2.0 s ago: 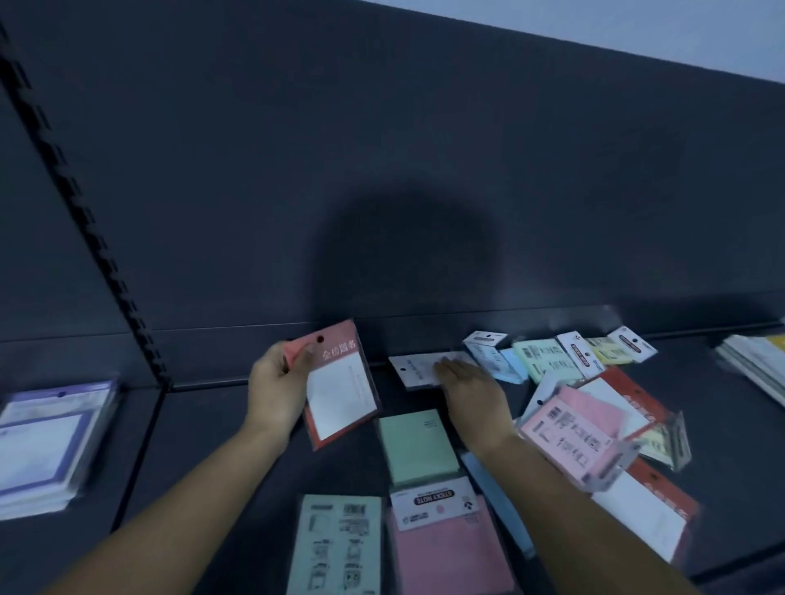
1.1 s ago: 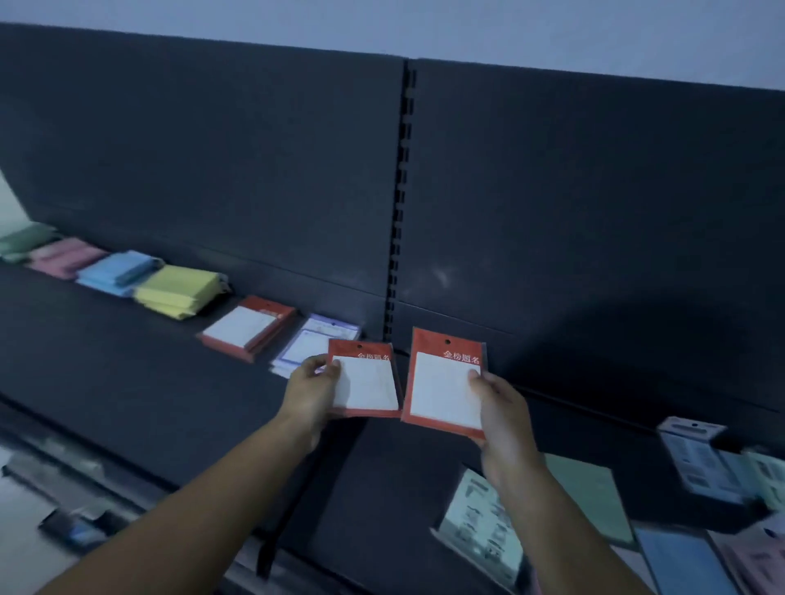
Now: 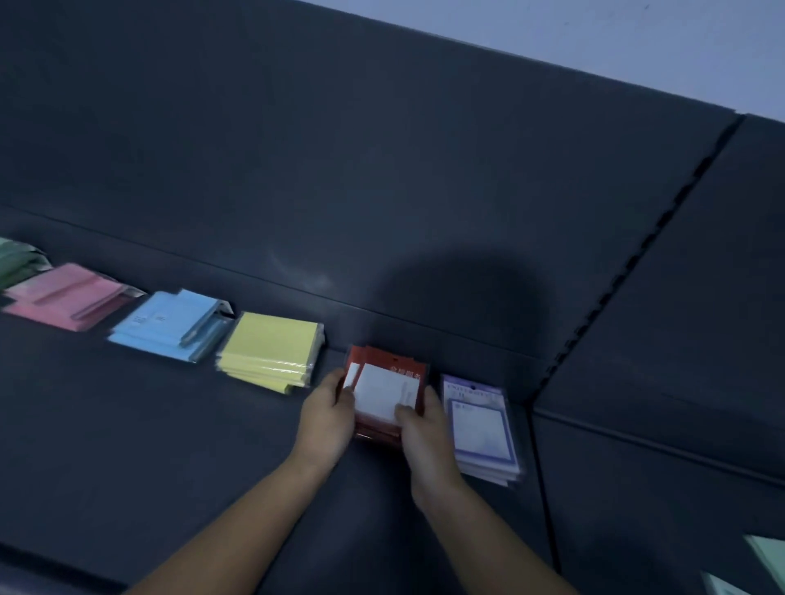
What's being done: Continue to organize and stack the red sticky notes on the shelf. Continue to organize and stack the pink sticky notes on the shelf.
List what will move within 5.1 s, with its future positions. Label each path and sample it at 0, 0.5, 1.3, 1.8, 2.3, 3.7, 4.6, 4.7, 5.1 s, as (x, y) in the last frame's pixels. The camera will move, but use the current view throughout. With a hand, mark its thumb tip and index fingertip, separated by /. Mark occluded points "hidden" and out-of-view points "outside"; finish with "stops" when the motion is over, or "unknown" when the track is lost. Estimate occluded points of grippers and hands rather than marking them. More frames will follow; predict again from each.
pink sticky note pack with header: outside outside outside outside outside outside outside outside (87, 437)
left hand: (345, 387)/(365, 375) (418, 385)/(413, 353) outside outside outside outside outside outside outside
right hand: (397, 412)/(397, 378) (444, 414)/(441, 372) outside outside outside outside outside outside (102, 461)/(90, 441)

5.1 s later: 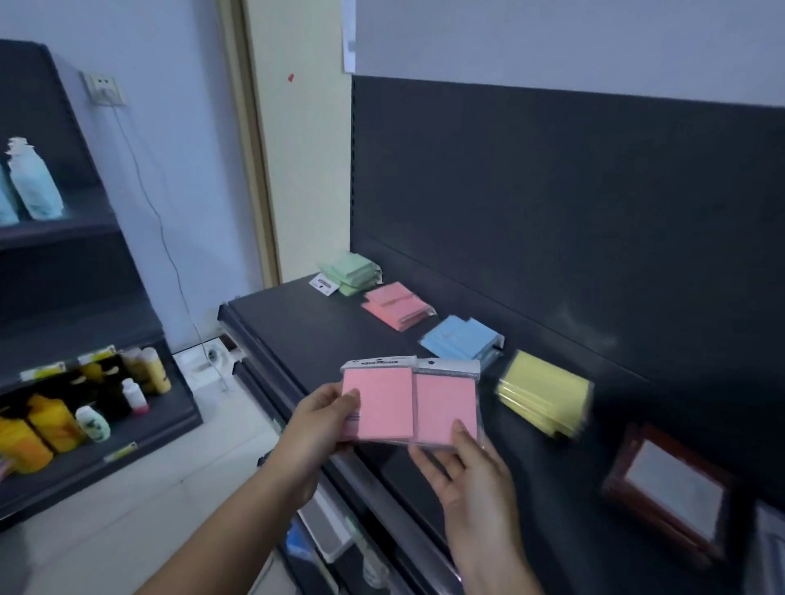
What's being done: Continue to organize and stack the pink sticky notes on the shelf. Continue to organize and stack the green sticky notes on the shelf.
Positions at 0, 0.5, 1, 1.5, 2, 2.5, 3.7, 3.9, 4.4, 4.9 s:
pink sticky note pack: (378, 402) (366, 307) (379, 277) (396, 292) stops
pink sticky note pack with header: (445, 405) (408, 315) (406, 292) (413, 303) stops
left hand: (354, 390)/(368, 393) (349, 294)/(360, 298) (366, 261)/(374, 266) (385, 285)/(390, 277) (471, 338)/(486, 334) outside unknown
right hand: (449, 425)/(442, 408) (415, 329)/(405, 313) (400, 298)/(409, 285) (401, 316)/(410, 301) (471, 365)/(473, 345) outside unknown

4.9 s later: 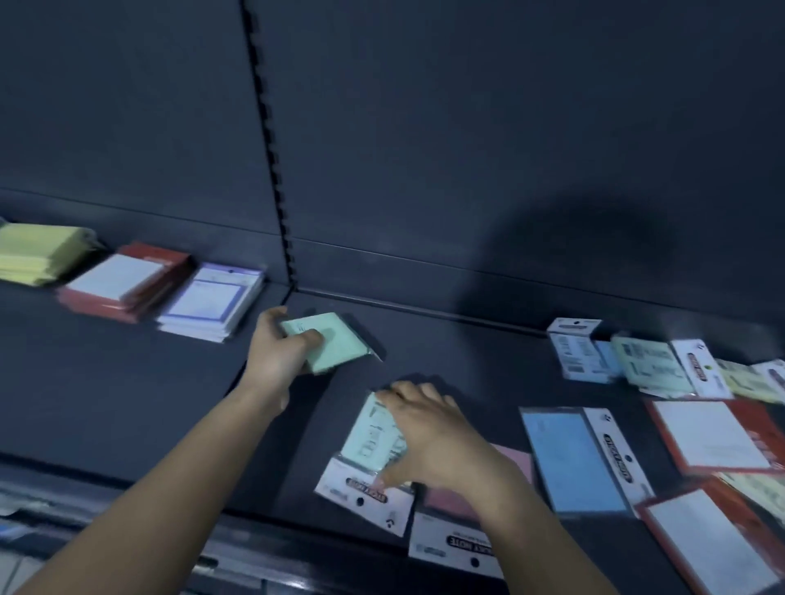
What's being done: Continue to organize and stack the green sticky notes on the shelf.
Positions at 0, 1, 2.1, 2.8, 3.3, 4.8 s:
green sticky note pack: (325, 341) (213, 399) outside outside outside hidden
green sticky note pack with header: (378, 439) (305, 386) outside outside outside outside
left hand: (318, 332)/(292, 309) (192, 411)/(179, 392) outside outside outside outside
right hand: (371, 478)/(370, 379) (375, 319)/(270, 363) outside outside outside outside

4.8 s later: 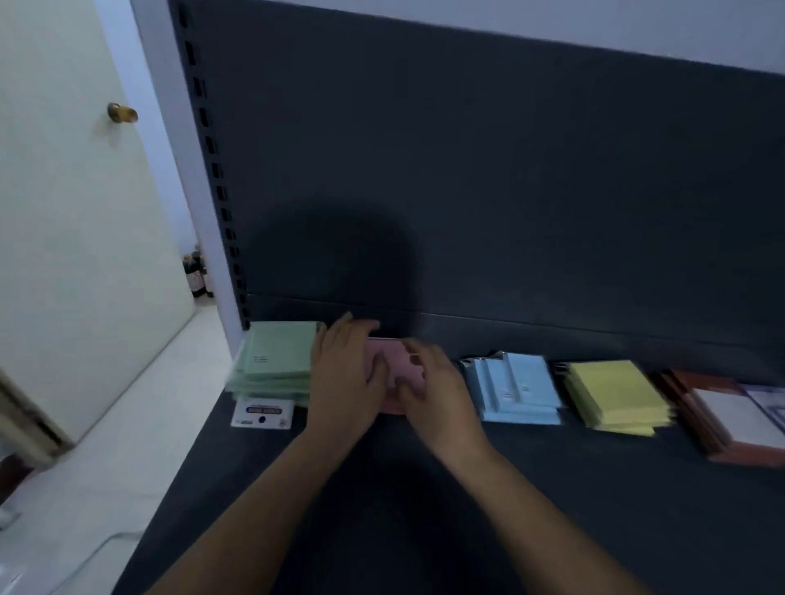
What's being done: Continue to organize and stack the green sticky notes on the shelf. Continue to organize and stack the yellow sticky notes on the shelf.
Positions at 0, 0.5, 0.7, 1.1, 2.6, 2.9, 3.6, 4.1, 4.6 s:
left hand: (376, 355)/(375, 328) (748, 471)/(747, 434) outside outside outside outside outside outside outside
right hand: (403, 380)/(399, 336) outside outside outside outside outside outside outside outside

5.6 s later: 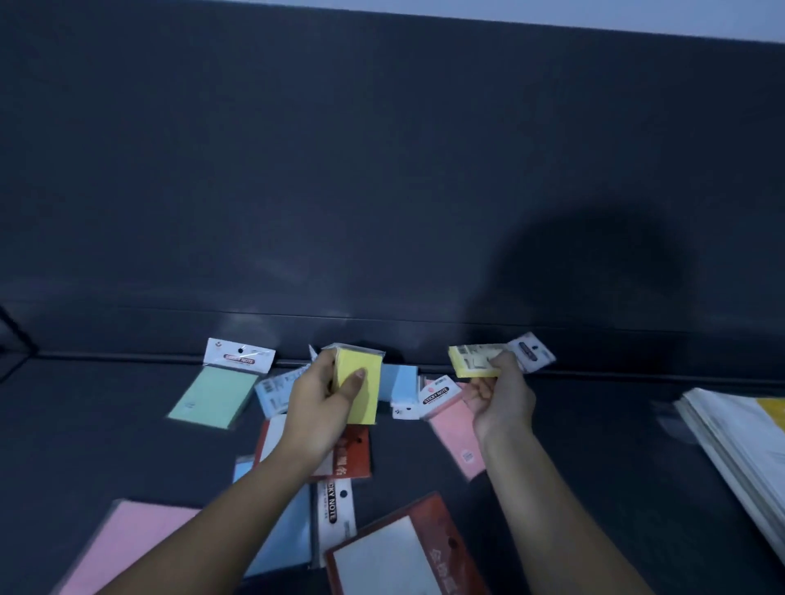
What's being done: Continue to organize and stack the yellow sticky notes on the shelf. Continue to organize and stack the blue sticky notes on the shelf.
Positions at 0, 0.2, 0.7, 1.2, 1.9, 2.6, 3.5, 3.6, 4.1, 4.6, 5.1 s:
small yellow sticky note pack: (357, 385) (304, 388) outside outside outside outside outside outside outside stops
small yellow sticky note pack: (481, 359) (417, 358) outside outside outside outside outside outside outside stops
left hand: (360, 370)/(360, 361) (304, 369)/(293, 350) outside outside outside outside outside outside outside outside outside
right hand: (481, 361)/(480, 364) (409, 368)/(413, 364) outside outside outside outside outside outside outside outside outside

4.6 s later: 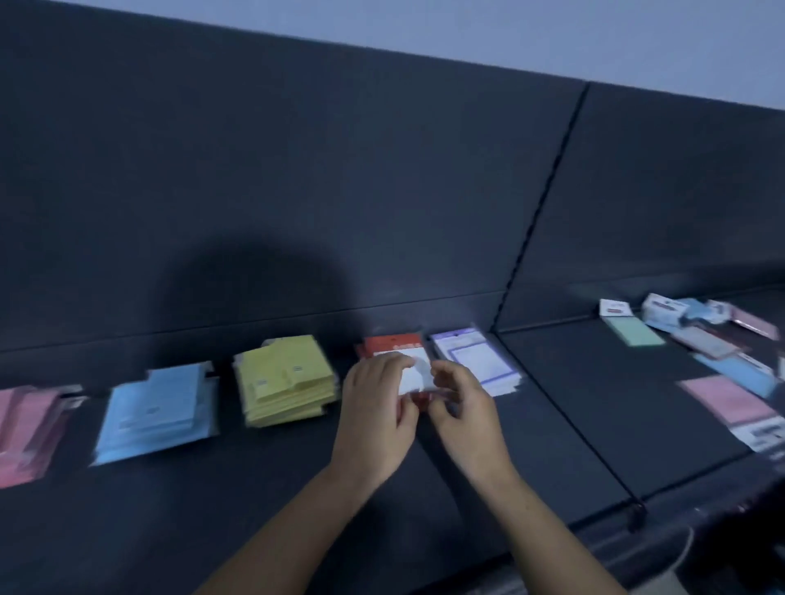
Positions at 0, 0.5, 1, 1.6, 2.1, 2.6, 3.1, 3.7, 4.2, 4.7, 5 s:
small blue sticky note pack: (662, 314) (662, 314) (662, 314) (662, 314) (662, 314) (666, 317) (669, 305) (673, 362) (645, 559) outside (357, 548)
small blue sticky note pack: (697, 308) (697, 308) (697, 308) (697, 308) (697, 308) (692, 313) (668, 314) (671, 326) (609, 471) (472, 525) (374, 495)
left hand: (402, 401)/(412, 369) (678, 440)/(666, 405) outside (759, 359)/(734, 352) (713, 333)/(696, 321) (677, 323)/(658, 307) (687, 309)/(661, 289) (721, 358)/(662, 361) (651, 525)/(651, 514) (463, 554)/(465, 549) (381, 494)/(373, 499)
right hand: (435, 400)/(421, 365) (706, 458)/(706, 434) outside outside (775, 367)/(771, 356) (729, 321)/(720, 303) (698, 319)/(689, 298) (705, 319)/(706, 311) (686, 484)/(658, 479) (497, 489)/(505, 513) (377, 459)/(373, 476)

